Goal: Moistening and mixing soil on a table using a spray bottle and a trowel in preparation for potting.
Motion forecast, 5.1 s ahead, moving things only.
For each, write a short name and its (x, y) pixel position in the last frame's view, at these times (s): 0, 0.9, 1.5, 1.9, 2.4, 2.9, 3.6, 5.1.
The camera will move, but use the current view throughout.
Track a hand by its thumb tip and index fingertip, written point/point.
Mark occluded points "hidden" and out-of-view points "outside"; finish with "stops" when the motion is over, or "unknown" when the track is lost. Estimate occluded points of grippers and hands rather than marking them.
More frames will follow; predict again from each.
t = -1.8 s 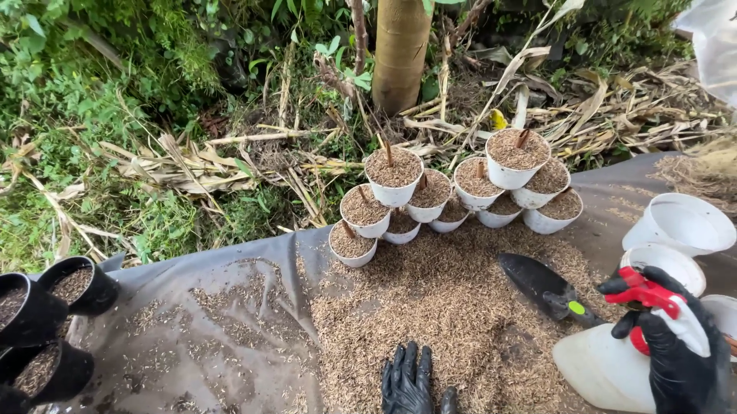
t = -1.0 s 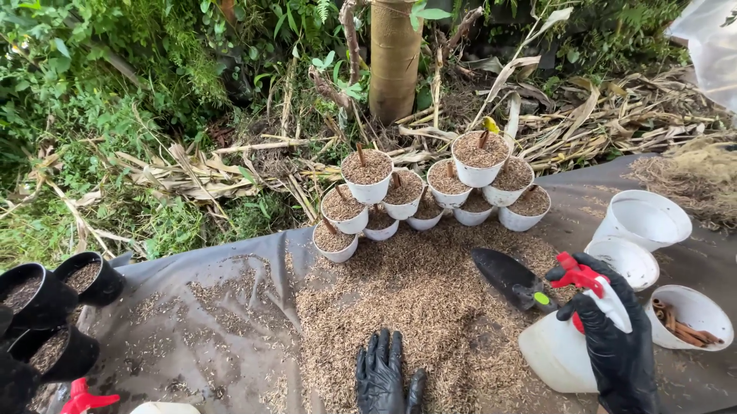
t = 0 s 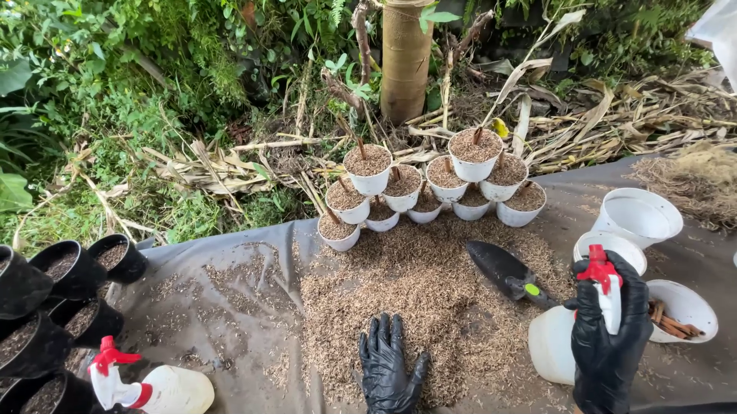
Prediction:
white spray bottle with red trigger: (570, 328) (552, 331) (548, 330) (564, 329) (572, 328) (575, 327) (568, 327) (580, 333)
right hand: (586, 280)/(605, 259) (551, 301)/(562, 255) (543, 300)/(552, 258) (571, 293)/(577, 259) (588, 286)/(605, 257) (599, 284)/(619, 258) (577, 286)/(589, 252) (594, 292)/(616, 265)

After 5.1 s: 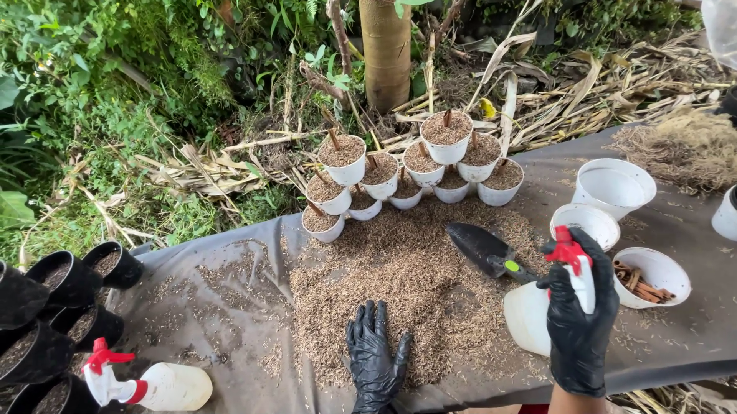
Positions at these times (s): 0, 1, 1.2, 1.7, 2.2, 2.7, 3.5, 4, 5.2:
white spray bottle with red trigger: (544, 302) (519, 305) (516, 307) (509, 306) (537, 301) (537, 303) (508, 310) (507, 313) (513, 308)
left hand: (408, 333)/(380, 300) (406, 332)/(380, 300) (406, 333)/(380, 301) (406, 332)/(380, 300) (405, 334)/(379, 301) (405, 332)/(379, 301) (403, 332)/(379, 301) (399, 333)/(381, 304) (419, 308)/(395, 273)
right hand: (556, 262)/(576, 234) (516, 275)/(527, 246) (514, 281)/(524, 250) (501, 281)/(504, 250) (554, 262)/(568, 234) (553, 266)/(566, 238) (498, 297)/(508, 261) (498, 292)/(504, 263) (495, 269)/(501, 243)

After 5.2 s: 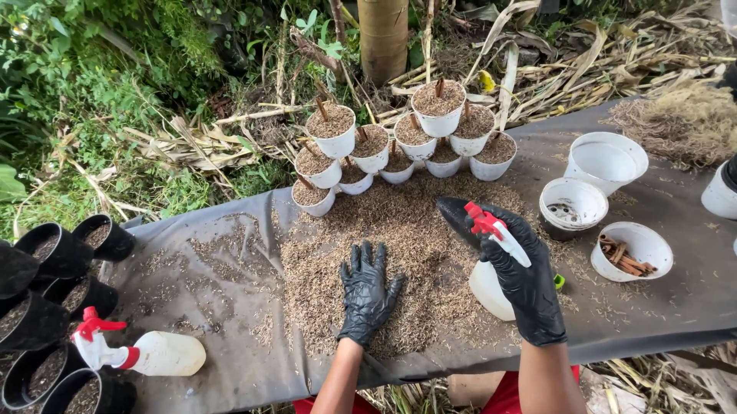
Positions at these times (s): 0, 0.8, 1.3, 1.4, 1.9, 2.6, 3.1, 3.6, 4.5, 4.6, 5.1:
white spray bottle with red trigger: (493, 274) (493, 276) (513, 277) (519, 274) (522, 269) (524, 269) (522, 269) (510, 271) (496, 275) (499, 277) (520, 278)
left hand: (405, 277)/(382, 243) (395, 286)/(376, 253) stops
right hand: (477, 236)/(485, 210) (486, 241)/(486, 215) (515, 244)/(525, 216) (527, 239)/(541, 213) (541, 225)/(556, 202) (546, 221)/(566, 198) (542, 225)/(560, 201) (517, 228)/(525, 203) (482, 238)/(501, 206) (482, 239)/(502, 206) (525, 236)/(544, 212)

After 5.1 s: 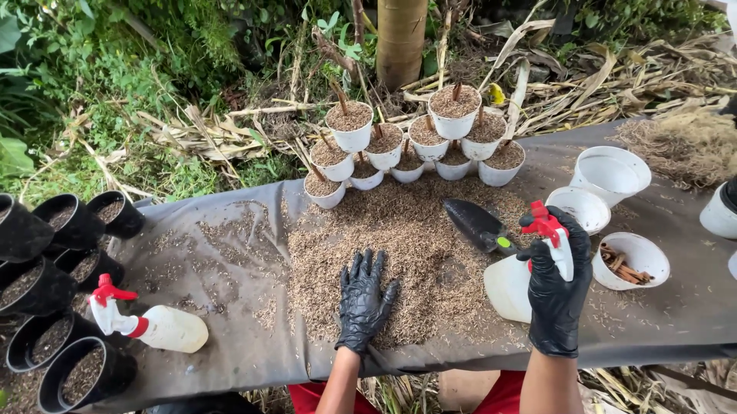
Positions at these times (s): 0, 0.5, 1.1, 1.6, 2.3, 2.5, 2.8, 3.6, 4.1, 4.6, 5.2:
white spray bottle with red trigger: (524, 274) (528, 273) (524, 275) (497, 277) (510, 276) (516, 274) (525, 274) (535, 284) (567, 306) (639, 346) (609, 317)
left hand: (398, 284)/(383, 252) (395, 281)/(381, 250) (393, 282)/(381, 252) (390, 278)/(385, 259) (409, 247)/(385, 212) (425, 285)/(397, 237) (395, 265)/(391, 242) (416, 269)/(396, 220) (405, 272)/(400, 234) (402, 272)/(385, 233) (401, 286)/(388, 246)
right hand: (532, 234)/(551, 212) (547, 235)/(564, 207) (537, 243)/(551, 215) (494, 250)/(500, 220) (501, 244)/(516, 214) (507, 238)/(525, 214) (542, 242)/(553, 213) (554, 260)/(558, 220) (597, 276)/(559, 260) (671, 316)/(637, 264) (637, 284)/(627, 241)

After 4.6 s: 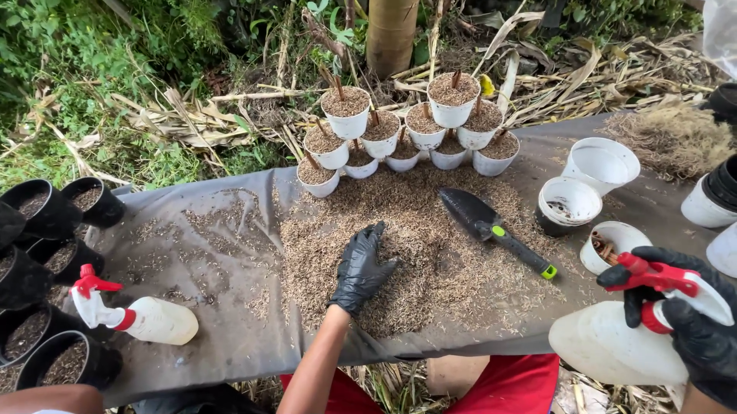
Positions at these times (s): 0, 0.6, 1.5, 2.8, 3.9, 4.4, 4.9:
white spray bottle with red trigger: (637, 325) (610, 299) (583, 278) (566, 274) (568, 276) (563, 277) (562, 277)
left hand: (399, 258)/(382, 220) (398, 273)/(385, 233) (382, 253)/(384, 227) (416, 294)/(384, 233) (411, 250)/(412, 218) (427, 253)/(405, 200) (401, 239)/(400, 209)
right hand: (669, 297)/(635, 248) (640, 266)/(628, 225) (604, 235)/(600, 206) (575, 238)/(562, 204) (566, 232)/(557, 203) stops

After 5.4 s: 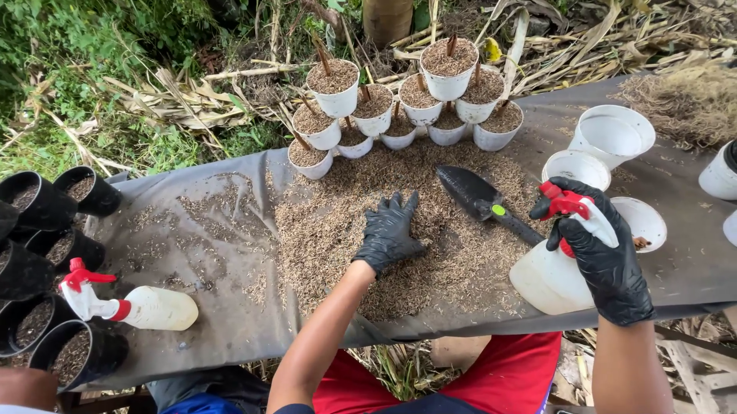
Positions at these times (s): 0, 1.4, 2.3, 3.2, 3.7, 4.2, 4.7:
white spray bottle with red trigger: (558, 261) (557, 260) (557, 261) (564, 264) (574, 263) stops
left hand: (435, 248)/(418, 188) (402, 248)/(399, 211) (415, 224)/(421, 204) (396, 244)/(384, 214) (405, 269)/(378, 212) (394, 262)/(380, 218) (408, 245)/(385, 193)
right hand: (567, 218)/(560, 186) (564, 215)/(553, 193) (566, 219)/(557, 192) (577, 230)/(562, 195) (592, 236)/(567, 204) (589, 236)/(565, 198) (584, 239)/(567, 198)

